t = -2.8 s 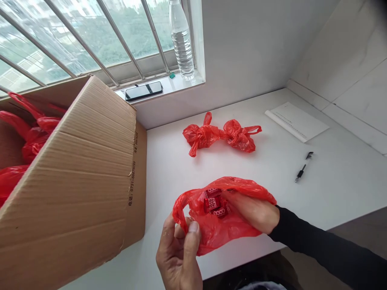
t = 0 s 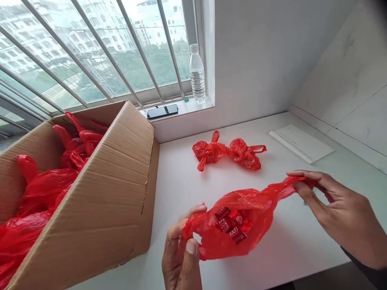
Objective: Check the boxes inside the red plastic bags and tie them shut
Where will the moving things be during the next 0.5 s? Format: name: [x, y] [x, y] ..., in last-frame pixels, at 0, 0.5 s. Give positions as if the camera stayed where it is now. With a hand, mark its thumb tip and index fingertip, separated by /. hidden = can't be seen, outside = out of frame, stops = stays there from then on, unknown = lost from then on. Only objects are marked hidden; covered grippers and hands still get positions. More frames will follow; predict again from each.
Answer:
red plastic bag with small boxes: [235, 222] [254, 261]
left hand: [188, 235]/[196, 228] [205, 231]/[219, 236]

